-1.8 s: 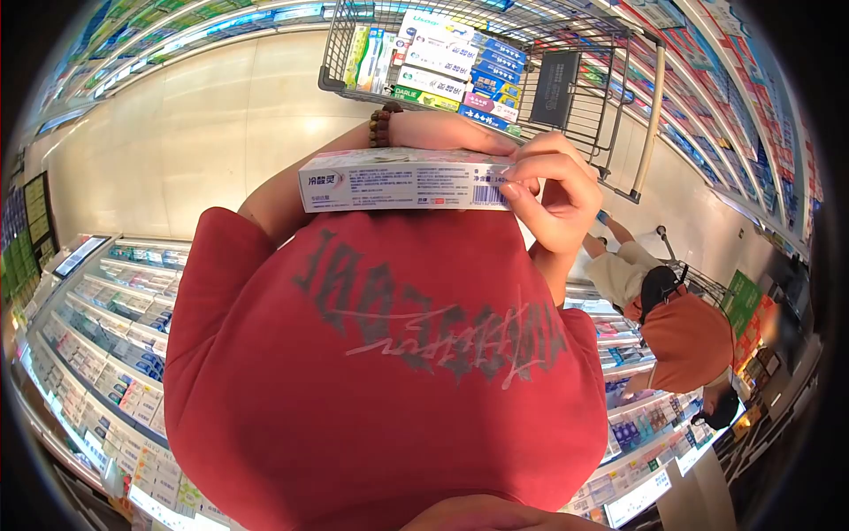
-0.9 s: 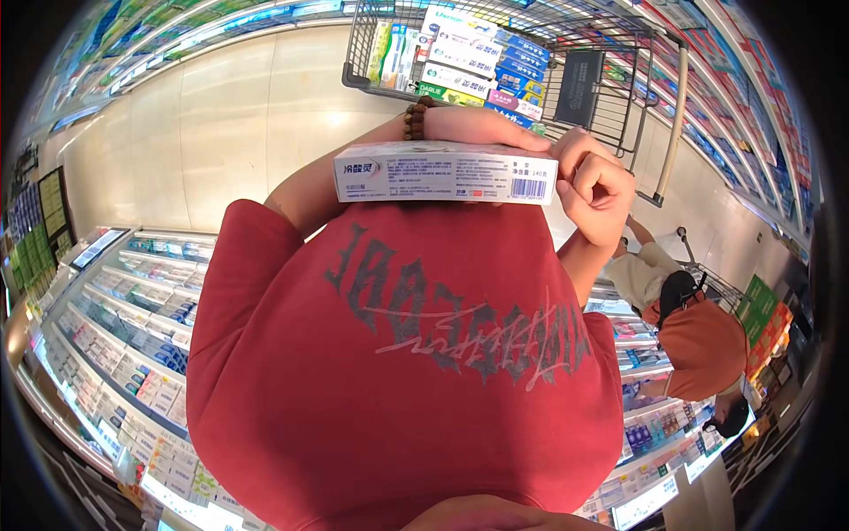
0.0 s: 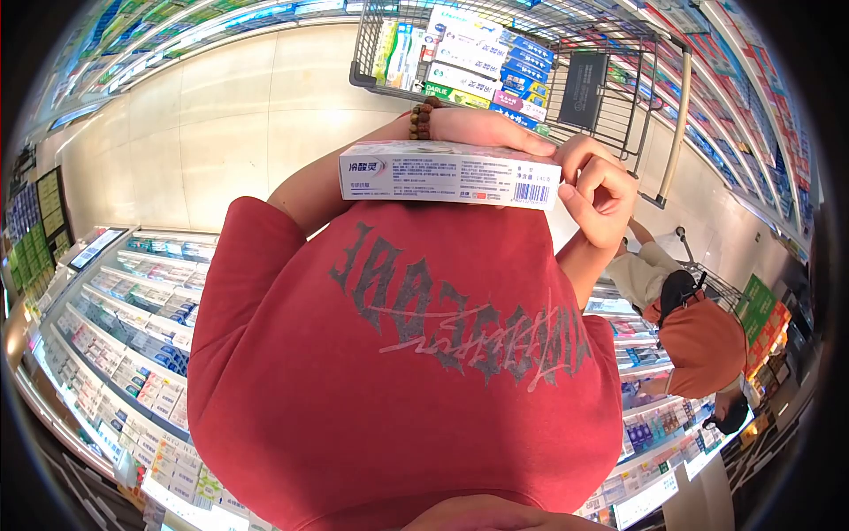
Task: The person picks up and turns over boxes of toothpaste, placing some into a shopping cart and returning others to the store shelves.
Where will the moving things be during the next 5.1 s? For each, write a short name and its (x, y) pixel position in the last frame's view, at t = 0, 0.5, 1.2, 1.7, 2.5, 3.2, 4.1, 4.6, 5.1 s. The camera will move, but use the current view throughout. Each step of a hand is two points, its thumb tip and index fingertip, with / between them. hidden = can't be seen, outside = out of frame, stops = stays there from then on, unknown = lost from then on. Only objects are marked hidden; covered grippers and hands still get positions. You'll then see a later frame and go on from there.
white and pink toothpaste box: (450, 175) (413, 182) (344, 202) (339, 208) (415, 65) (494, 9) (474, 20) (483, 13) (477, 22)
left hand: (549, 142)/(547, 169) (529, 146)/(537, 175) (472, 154)/(480, 184) (454, 165)/(465, 195) (370, 36)/(381, 42) (389, 72)/(389, 73) (373, 84)/(371, 85) (381, 74)/(377, 79) (382, 77)/(382, 76)
right hand: (561, 189)/(589, 202) (545, 202)/(573, 210) (478, 214)/(506, 223) (460, 221)/(488, 231) (442, 107)/(468, 65) (498, 28)/(504, 14) (488, 28)/(482, 19) (495, 24)/(487, 16) (493, 31)/(482, 22)

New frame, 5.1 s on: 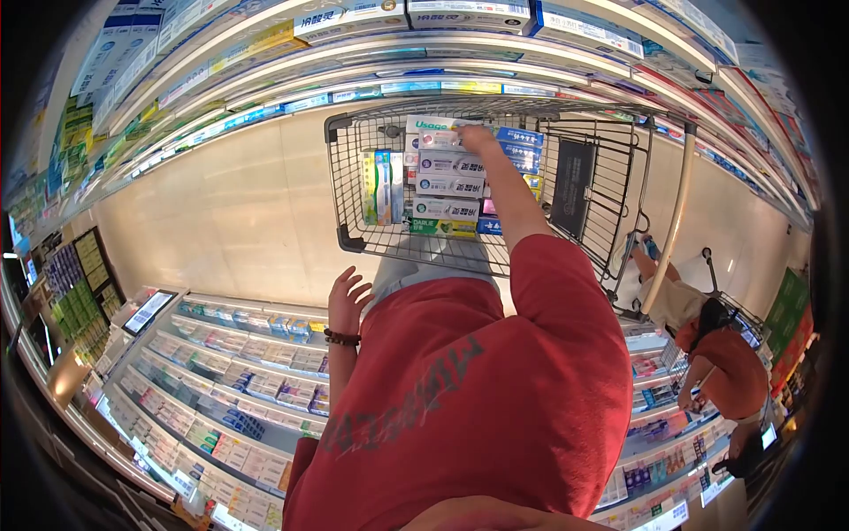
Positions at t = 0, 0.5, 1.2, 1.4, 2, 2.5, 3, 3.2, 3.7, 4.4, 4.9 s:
white toothpaste box with pink end: hidden outside outside (265, 158) (375, 207) (401, 200) (457, 127) (442, 142) (443, 146) (450, 149) (450, 149)
large white toothpaste box with red seal and illustrated side: hidden outside outside outside outside outside outside outside outside outside (453, 317)
left hand: (350, 280)/(353, 268) (363, 257)/(362, 237) (354, 251)/(362, 233) (351, 250)/(330, 217) (343, 216)/(340, 214) (365, 219)/(359, 215) (333, 275)/(330, 268) (345, 276)/(341, 267) (343, 273)/(338, 262) (347, 264)/(343, 252) (387, 275)/(364, 235)
right hand: (468, 137)/(455, 126) (469, 93)/(458, 78) outside (260, 192)/(215, 181) (392, 258)/(380, 213) (420, 223)/(409, 197) (469, 137)/(471, 124) (459, 147)/(450, 130) (450, 137)/(448, 117) outside (484, 248)/(528, 227)

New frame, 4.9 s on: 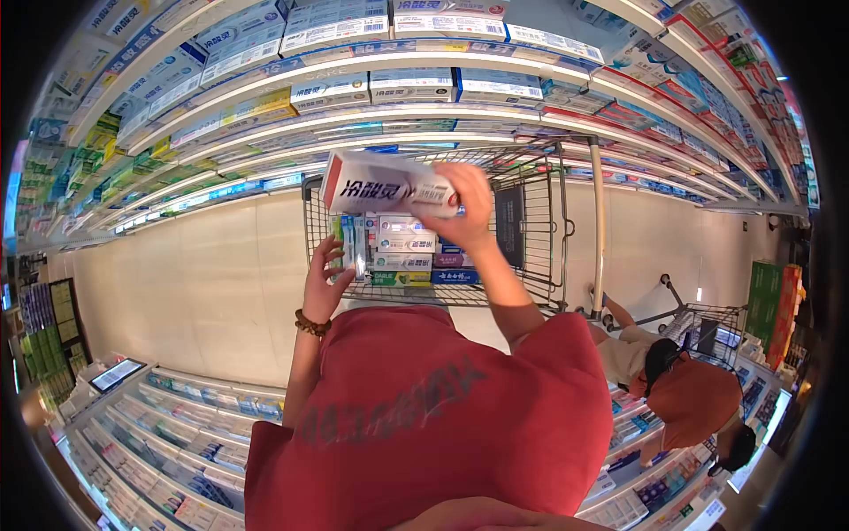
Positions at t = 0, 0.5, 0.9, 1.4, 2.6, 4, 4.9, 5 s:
large white toothpaste box with red seal and illustrated side: (393, 186) (308, 392) (289, 420) (333, 411) (406, 444) (390, 430) (356, 429) (358, 434)
left hand: (353, 273)/(335, 240) (324, 376)/(324, 311) (294, 405)/(301, 364) (316, 397)/(331, 366) (404, 442)/(404, 407) (396, 416)/(401, 394) (361, 413)/(368, 390) (364, 415)/(370, 393)
right hand: (419, 205)/(440, 172) (352, 373)/(388, 337) (385, 342)/(415, 300) (433, 311)/(451, 301) (443, 310)/(454, 299) (439, 313)/(455, 296) stops

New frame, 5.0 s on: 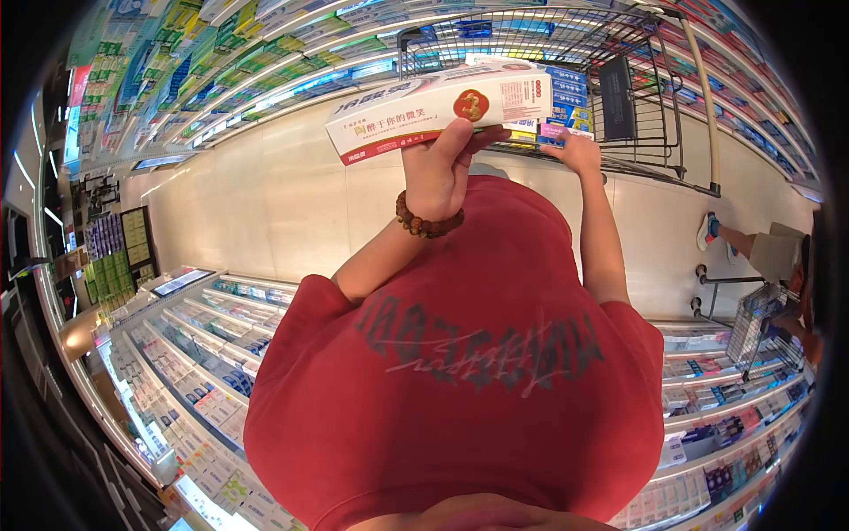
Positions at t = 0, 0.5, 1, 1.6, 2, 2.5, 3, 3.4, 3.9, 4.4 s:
large white toothpaste box with red seal and illustrated side: (440, 112) (434, 117) (438, 118) (455, 114) (454, 112) (445, 108) (450, 103) (454, 105) (448, 121) (444, 141)
left hand: (455, 119)/(467, 96) (455, 131)/(468, 113) (448, 129)/(470, 115) (442, 123)/(476, 106) (440, 120)/(476, 103) (430, 116)/(467, 98) (436, 110)/(471, 95) (438, 112)/(476, 97) (436, 133)/(465, 108) (434, 179)/(424, 91)

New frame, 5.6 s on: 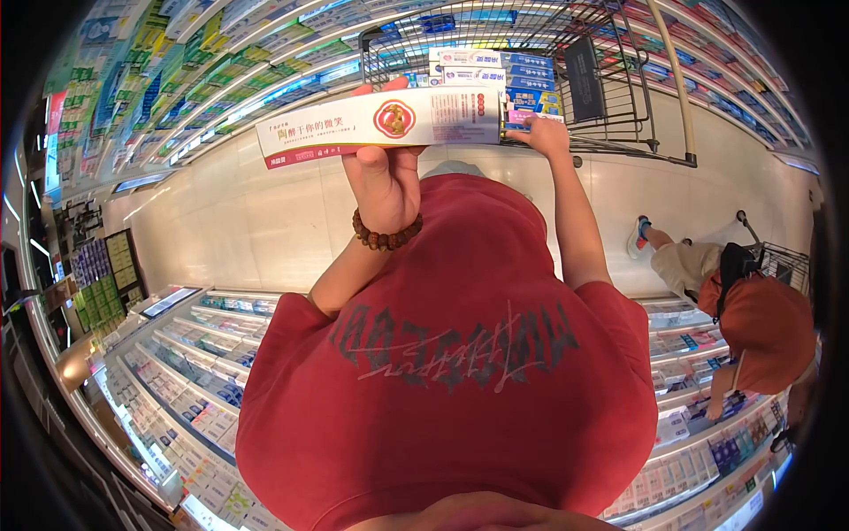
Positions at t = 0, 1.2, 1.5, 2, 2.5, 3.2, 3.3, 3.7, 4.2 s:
large white toothpaste box with red seal and illustrated side: (382, 123) (374, 111) (370, 111) (380, 97) (411, 94) (434, 93) (433, 94) (431, 96) (425, 95)
left hand: (356, 153)/(363, 87) (358, 114)/(347, 93) (342, 103)/(358, 81) (351, 96)/(378, 89) (373, 95)/(405, 87) (393, 119)/(385, 74) (389, 119)/(386, 75) (381, 122)/(394, 85) (390, 123)/(377, 85)
right hand: (509, 136)/(530, 128) (509, 136)/(529, 126) (508, 136)/(529, 126) (506, 128)/(518, 106) (474, 80)/(469, 66) (552, 70)/(523, 61) (550, 71)/(522, 64) (544, 73)/(519, 67) (539, 67)/(510, 63)

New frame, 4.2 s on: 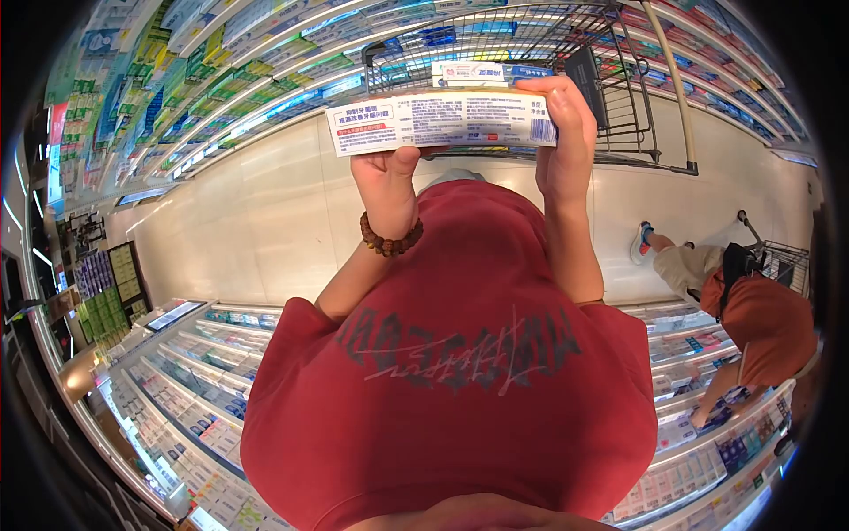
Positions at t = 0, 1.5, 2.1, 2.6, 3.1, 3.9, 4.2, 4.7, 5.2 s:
large white toothpaste box with red seal and illustrated side: (442, 121) (444, 113) (437, 105) (467, 50) (465, 54) (466, 62) stops
left hand: (408, 150)/(391, 108) (422, 120)/(384, 65) (418, 100)/(403, 99) (397, 167)/(382, 157) (398, 178)/(392, 171) (406, 177)/(401, 171) (406, 164)/(401, 159) (407, 154)/(396, 151) (424, 125)/(429, 122)
right hand: (553, 94)/(523, 89) (493, 107)/(491, 88) (461, 115)/(449, 88) (478, 56)/(474, 40) (473, 58)/(470, 45) (468, 60)/(465, 52) (463, 64)/(461, 56) (550, 111)/(553, 112) (517, 115)/(523, 112)

